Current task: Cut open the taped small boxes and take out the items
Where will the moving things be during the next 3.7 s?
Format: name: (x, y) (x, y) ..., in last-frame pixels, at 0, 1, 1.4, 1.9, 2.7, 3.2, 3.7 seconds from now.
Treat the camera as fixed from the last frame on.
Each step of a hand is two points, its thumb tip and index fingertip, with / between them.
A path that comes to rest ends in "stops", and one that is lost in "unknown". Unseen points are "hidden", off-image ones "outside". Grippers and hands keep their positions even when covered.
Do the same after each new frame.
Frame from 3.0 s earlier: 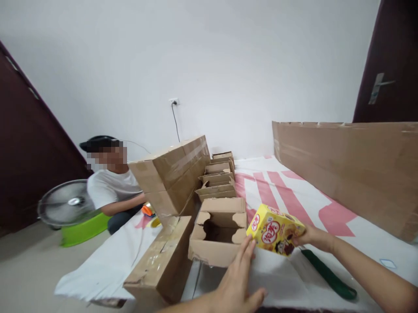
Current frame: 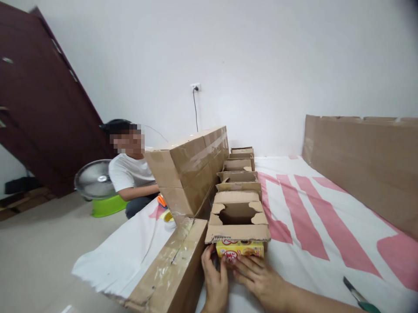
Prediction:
yellow snack box: (240, 251) (238, 206) stops
open small cardboard box: (238, 221) (238, 186) stops
taped small cardboard box: (171, 270) (171, 270) (171, 270) (171, 270) (284, 291) (297, 297) (300, 301)
green utility knife: (363, 302) (363, 302) (363, 302) (363, 302) (363, 302) outside (307, 263)
left hand: (222, 258)/(213, 247) (230, 263)/(233, 256) (234, 269)/(236, 256) outside/(184, 290) (265, 305)/(253, 265) outside/(259, 269) outside/(254, 260)
right hand: (249, 294)/(232, 280) (235, 239)/(236, 225) (246, 286)/(243, 257) outside outside outside/(382, 311) (330, 277)/(309, 257)

